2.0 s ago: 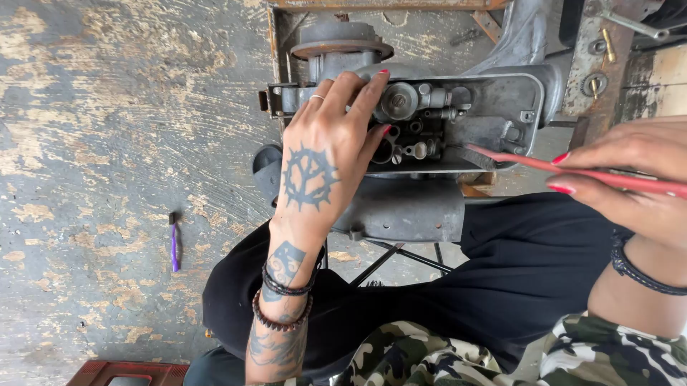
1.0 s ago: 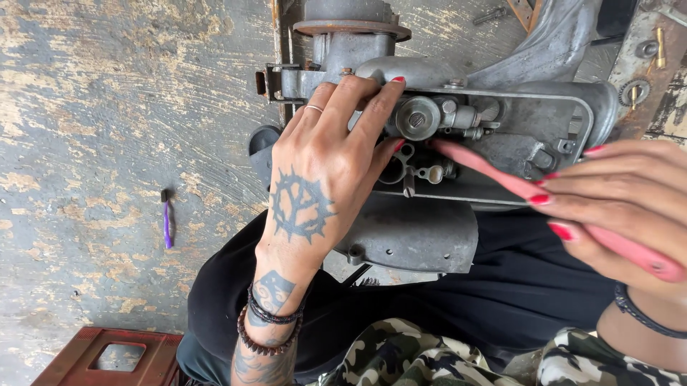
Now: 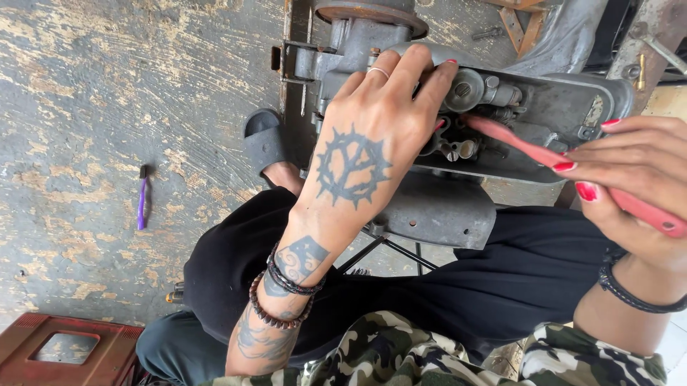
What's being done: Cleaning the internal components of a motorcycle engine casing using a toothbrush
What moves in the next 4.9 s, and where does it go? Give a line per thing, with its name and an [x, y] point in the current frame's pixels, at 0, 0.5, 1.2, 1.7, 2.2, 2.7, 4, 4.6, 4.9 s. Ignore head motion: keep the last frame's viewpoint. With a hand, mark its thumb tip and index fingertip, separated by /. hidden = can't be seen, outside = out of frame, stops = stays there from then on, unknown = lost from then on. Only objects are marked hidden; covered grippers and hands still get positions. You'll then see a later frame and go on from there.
pink toothbrush: [569, 169] [567, 172] [560, 176] [544, 141] [475, 92] [457, 107] [520, 176] [528, 164] [553, 179]
left hand: [425, 90]/[446, 61] [417, 87]/[443, 67] [450, 107]/[467, 58] [382, 102]/[399, 68] [384, 85]/[388, 66] [394, 93]/[392, 76] [416, 136]/[428, 154] [408, 147]/[448, 151] [413, 139]/[451, 148]
right hand: [581, 183]/[564, 176] [583, 188]/[562, 177] [557, 188]/[553, 174] [540, 155]/[538, 140] [480, 91]/[473, 89] [471, 130]/[454, 102] [577, 172]/[533, 183] [551, 158]/[544, 175] [555, 186]/[570, 186]

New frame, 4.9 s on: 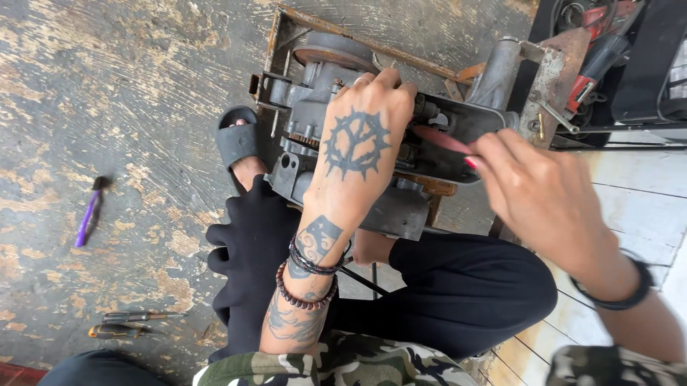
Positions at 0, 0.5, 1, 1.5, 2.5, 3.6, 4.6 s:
pink toothbrush: [472, 151] [442, 157] [511, 150] [490, 152] [512, 137] [517, 134] [529, 142]
left hand: [367, 115]/[397, 121] [383, 110]/[405, 109] [410, 106]/[418, 92] [422, 90]/[424, 80] [445, 83]/[442, 79] [440, 78]/[415, 95] [466, 95]/[441, 97]
right hand: [475, 156]/[485, 156] [438, 163]/[448, 154] [513, 158]/[528, 138] [497, 157]/[497, 159] [543, 126]/[504, 136] [547, 132]/[506, 125] [567, 121]/[537, 134]

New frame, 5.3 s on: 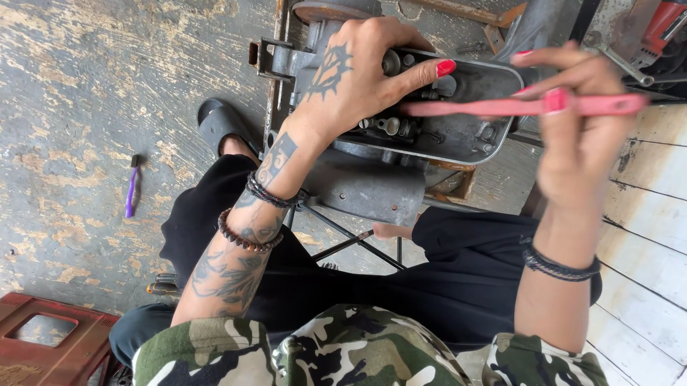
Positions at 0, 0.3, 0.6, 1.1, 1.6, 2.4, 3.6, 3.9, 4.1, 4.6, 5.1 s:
pink toothbrush: [520, 107] [507, 106] [524, 98] [511, 101] [506, 101] [541, 90] [528, 93] [559, 93] [508, 108] [517, 110] [485, 188]
left hand: [448, 64]/[431, 58] [445, 65]/[424, 60] [449, 67]/[426, 57] [450, 66]/[425, 54] [445, 66]/[420, 56] [446, 66]/[421, 63] [439, 65]/[417, 59] [443, 65]/[416, 62] [443, 66]/[417, 62] [443, 66]/[416, 62] [445, 67]/[415, 57]
right hand: [549, 85]/[528, 96] [529, 100]/[515, 93] [554, 93]/[532, 89] [539, 91]/[506, 91] [539, 87]/[505, 91] [589, 71]/[562, 77] [565, 75]/[550, 80] [608, 80]/[577, 81] [538, 92]/[514, 94] [550, 95]/[521, 101] [499, 210]/[496, 182]

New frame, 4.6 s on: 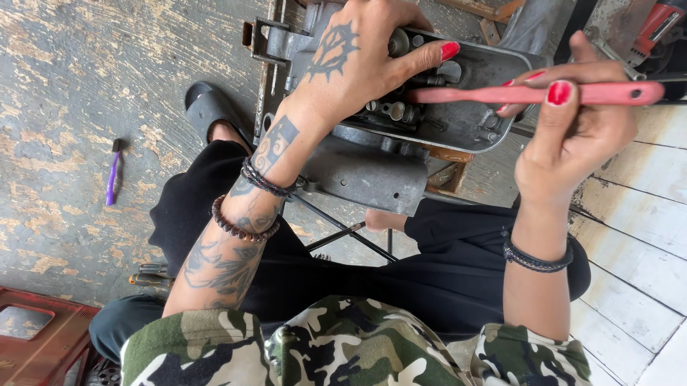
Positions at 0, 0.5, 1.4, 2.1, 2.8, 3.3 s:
pink toothbrush: [530, 95] [496, 174] [492, 147] [535, 118] [522, 103] [516, 104]
left hand: [455, 48]/[425, 44] [457, 49]/[423, 39] [454, 48]/[423, 38] [451, 46]/[424, 36] [425, 52]/[400, 33] [427, 50]/[402, 31]
right hand: [568, 79]/[533, 86] [511, 196]/[507, 169] [525, 159]/[502, 149] [588, 103]/[551, 105] [557, 89]/[527, 92] [550, 91]/[520, 94]

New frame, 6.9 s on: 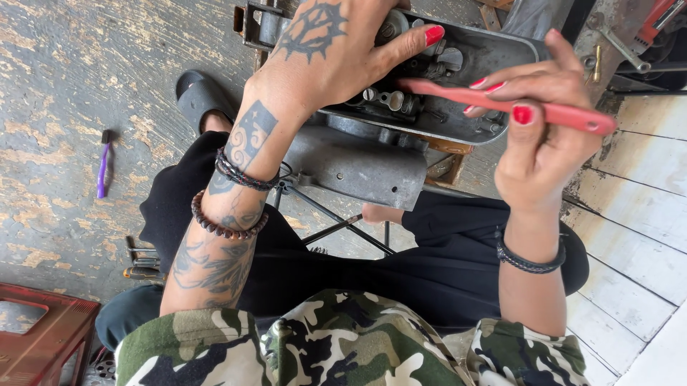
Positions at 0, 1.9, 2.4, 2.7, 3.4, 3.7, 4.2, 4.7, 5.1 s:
pink toothbrush: [500, 103] [578, 74] [657, 87] [604, 74] [584, 29] [482, 67] [480, 108] [447, 97] [424, 78]
right hand: [538, 101]/[515, 90] [633, 78]/[591, 67] outside/[653, 69] [637, 84]/[610, 63] [629, 15]/[580, 17] [486, 76]/[508, 71] [470, 112]/[487, 129] [449, 111]/[448, 110] [433, 103]/[431, 106]

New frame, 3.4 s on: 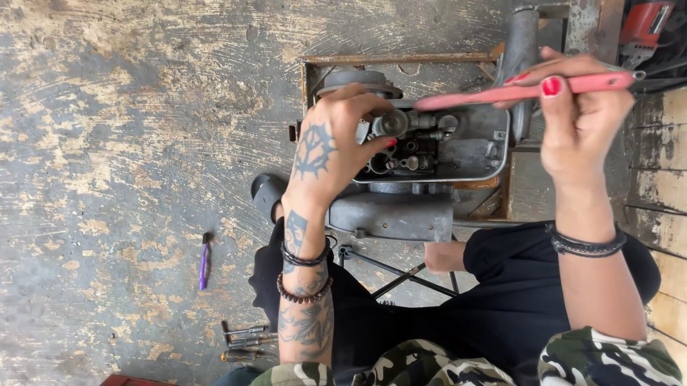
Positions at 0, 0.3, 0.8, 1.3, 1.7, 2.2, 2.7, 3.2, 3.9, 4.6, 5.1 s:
pink toothbrush: [522, 92] [465, 129] [470, 157] [443, 156] [421, 149] [442, 167] [425, 145] [450, 176] [433, 174] [426, 175] [421, 176]
left hand: [392, 140]/[390, 112] [392, 148]/[385, 107] [393, 146]/[381, 104] [391, 146]/[376, 112] [390, 148]/[372, 112] [389, 148]/[369, 90] [354, 125]/[369, 120] [348, 119]/[368, 105] [378, 139]/[358, 125] [368, 148]/[349, 124] [379, 162]/[344, 132]
right hand: [542, 80]/[519, 85] [470, 134]/[484, 127] [463, 162]/[480, 170] [447, 164]/[446, 164] [432, 163]/[432, 165] [449, 173]/[450, 174] [440, 162]/[438, 161] [455, 194]/[464, 186] [431, 182]/[450, 184] [430, 177]/[451, 198] [432, 184]/[457, 205]

